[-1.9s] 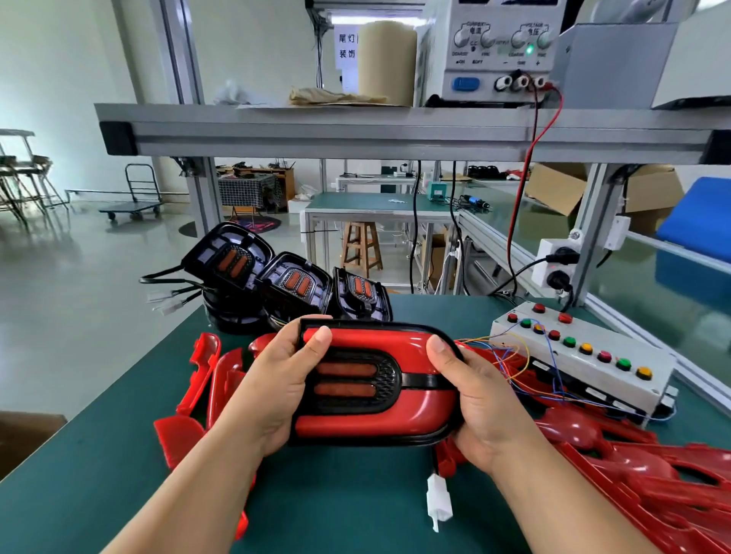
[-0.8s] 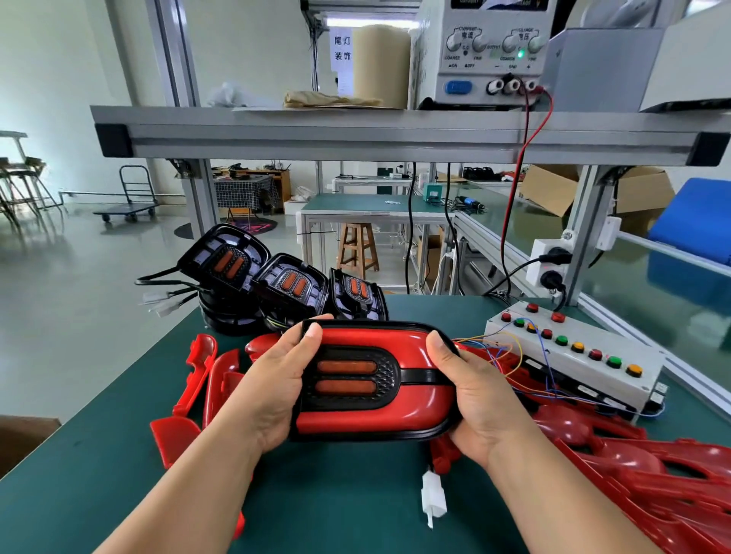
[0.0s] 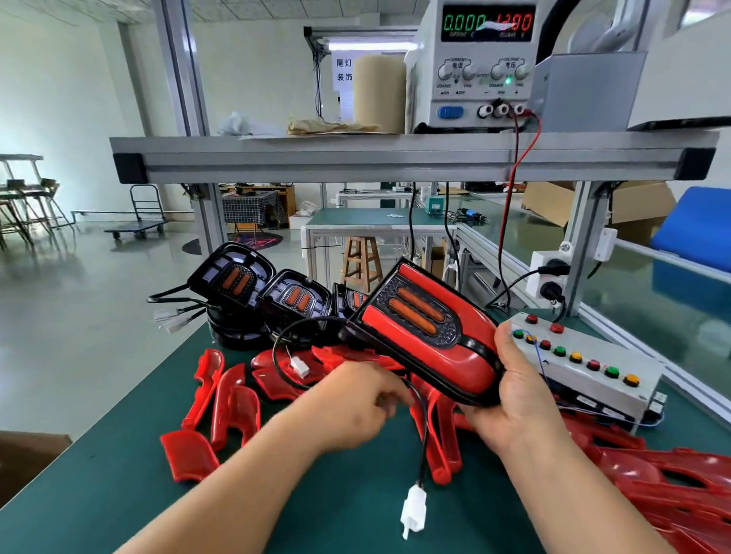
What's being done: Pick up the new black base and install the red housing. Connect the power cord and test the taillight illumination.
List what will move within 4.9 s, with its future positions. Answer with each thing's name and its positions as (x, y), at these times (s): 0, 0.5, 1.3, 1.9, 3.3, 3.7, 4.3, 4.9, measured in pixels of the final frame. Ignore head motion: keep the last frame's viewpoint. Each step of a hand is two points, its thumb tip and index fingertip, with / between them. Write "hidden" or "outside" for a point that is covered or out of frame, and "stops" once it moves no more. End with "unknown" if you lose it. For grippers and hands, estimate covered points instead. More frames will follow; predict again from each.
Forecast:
red and black taillight with cable: (425, 332) (421, 339) (395, 377) (378, 408) (376, 420) stops
left hand: (384, 398)/(409, 394) (397, 455)/(441, 475) (264, 260)/(264, 247) (366, 301)/(375, 311) (377, 336)/(385, 334) (380, 336)/(390, 337) (376, 329)/(382, 338) (386, 339)/(394, 343)
right hand: (497, 318)/(459, 323) (487, 326)/(458, 328) (442, 339)/(423, 353) (424, 371)/(458, 419) (423, 336)/(421, 345) (419, 330)/(420, 339) (422, 326)/(423, 336) (415, 330)/(420, 339)

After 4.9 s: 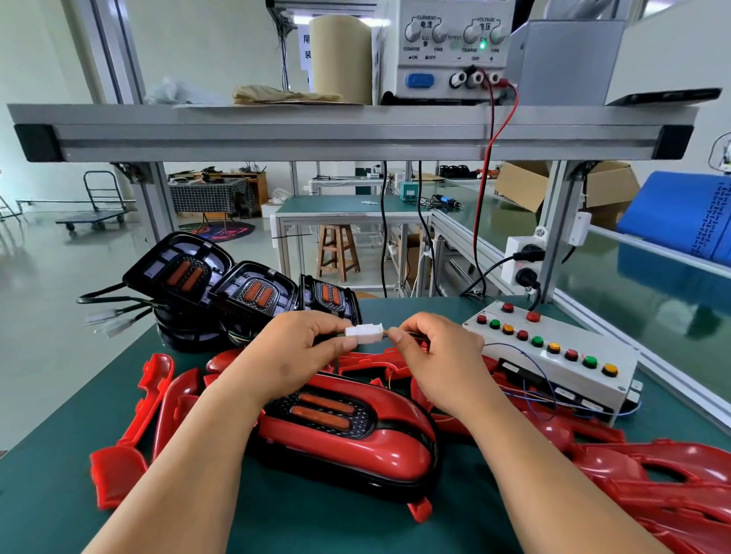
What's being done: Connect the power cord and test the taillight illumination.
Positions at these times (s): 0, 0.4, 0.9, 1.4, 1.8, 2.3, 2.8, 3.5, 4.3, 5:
red and black taillight with cable: (344, 428) (344, 428) (344, 428) (350, 436) (371, 408) (372, 392) stops
white test connector with colored wires: (376, 332) (374, 337) (359, 351) (347, 340) hidden hidden hidden hidden hidden hidden
left hand: (354, 337)/(363, 341) (354, 340)/(367, 333) (342, 354)/(340, 367) (328, 340)/(333, 334) (326, 323)/(343, 337) (313, 334)/(348, 358) (316, 335)/(355, 369) (314, 336)/(345, 362) stops
right hand: (387, 326)/(392, 336) (390, 331)/(388, 347) (387, 344)/(375, 338) (354, 368)/(392, 412) (378, 356)/(398, 370) (438, 291)/(452, 311) (425, 326)/(462, 321) (420, 334)/(464, 321) (432, 329)/(468, 321) (437, 332)/(482, 329)

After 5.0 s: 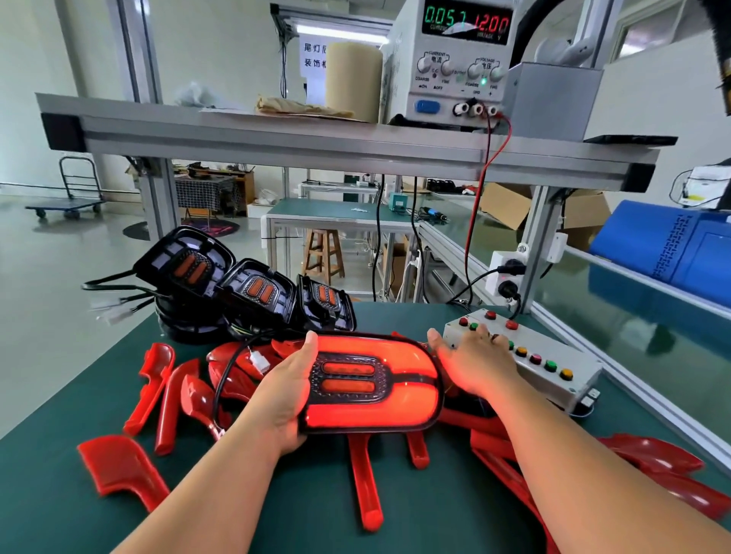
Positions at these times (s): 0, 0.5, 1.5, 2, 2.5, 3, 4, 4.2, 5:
right hand: (429, 333)/(468, 333) (431, 332)/(471, 335) (475, 370)/(526, 367) (478, 373)/(530, 369) (480, 372)/(529, 373) (482, 367)/(530, 371) (479, 356)/(518, 352) (454, 336)/(482, 340) (436, 341)/(476, 340)

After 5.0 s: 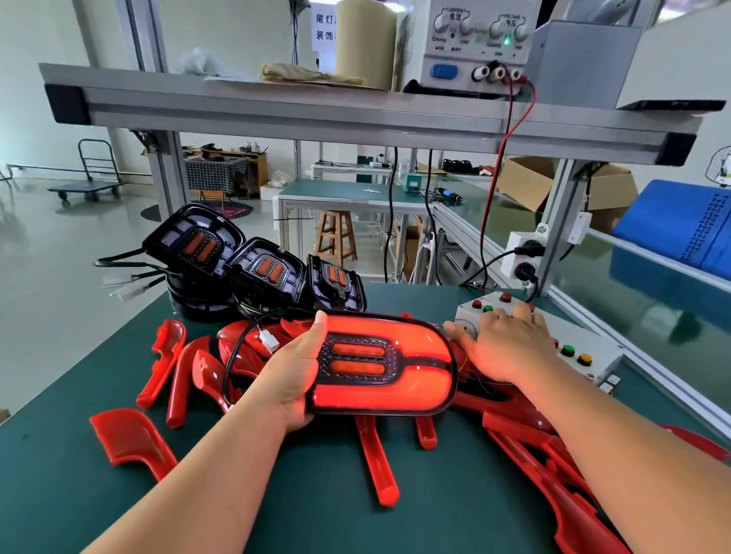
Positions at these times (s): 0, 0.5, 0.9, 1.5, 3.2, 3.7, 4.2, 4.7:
red and black taillight with cable: (383, 364) (381, 364) (381, 365) (382, 364) (368, 378) (362, 401) (375, 411) (375, 411)
left hand: (329, 311)/(358, 337) (329, 311)/(362, 339) (331, 312)/(350, 337) (332, 311)/(352, 337) (300, 327)/(347, 356) (298, 337)/(343, 369) (349, 305)/(348, 298) (397, 327)/(373, 334)
right hand: (447, 323)/(490, 323) (441, 308)/(470, 303) (437, 315)/(470, 310) (437, 314)/(468, 306) (424, 367)/(429, 337) (413, 333)/(420, 335) (420, 301)/(426, 315) (393, 321)/(384, 308)

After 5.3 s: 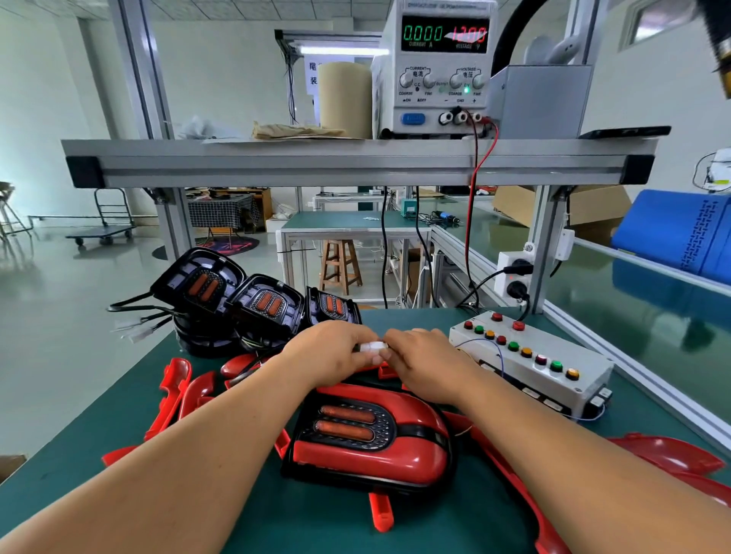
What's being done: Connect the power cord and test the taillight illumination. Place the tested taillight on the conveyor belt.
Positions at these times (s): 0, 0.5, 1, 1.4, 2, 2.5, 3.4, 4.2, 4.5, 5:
red and black taillight with cable: (368, 437) (368, 437) (367, 436) (369, 373) (308, 334) (257, 309) (364, 367) (584, 337) outside outside
white test connector with colored wires: (380, 346) (406, 345) hidden hidden hidden hidden hidden hidden (392, 379) (392, 379)
left hand: (385, 354)/(376, 354) (350, 329)/(345, 330) (302, 263)/(304, 250) (200, 187)/(222, 209) (312, 325)/(331, 303) (215, 310)/(252, 284) (334, 340)/(373, 352) (562, 294)/(542, 310) (658, 264)/(658, 271) (665, 290)/(651, 275)
right hand: (378, 344)/(386, 349) (402, 346)/(410, 335) (357, 500)/(351, 363) (344, 378)/(349, 344) (342, 259)/(333, 273) (371, 349)/(349, 362) (382, 344)/(373, 337) (680, 297)/(620, 299) outside outside

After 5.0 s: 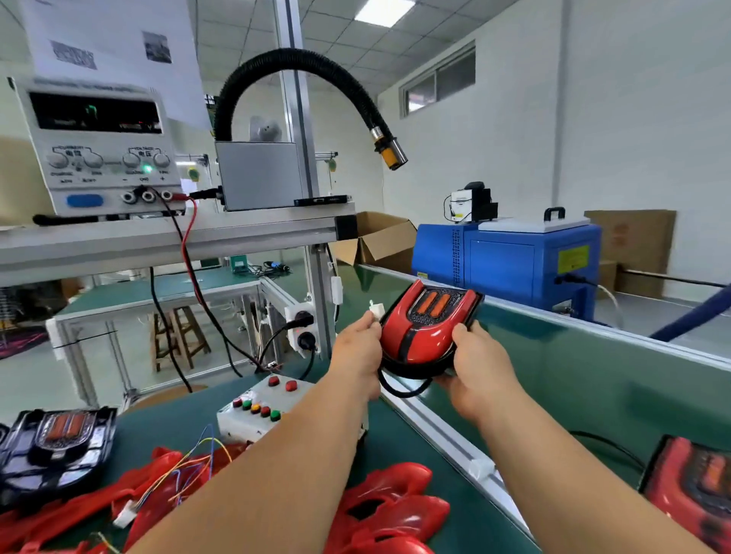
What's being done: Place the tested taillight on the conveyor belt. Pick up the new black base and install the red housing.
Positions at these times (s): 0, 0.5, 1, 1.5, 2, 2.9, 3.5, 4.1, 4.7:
red and black taillight with cable: (426, 327) (464, 332) outside outside outside hidden hidden hidden hidden
left hand: (377, 329)/(374, 315) (411, 322)/(406, 306) (652, 403)/(634, 368) outside outside unknown
right hand: (453, 330)/(444, 312) (497, 339)/(480, 320) outside outside outside unknown

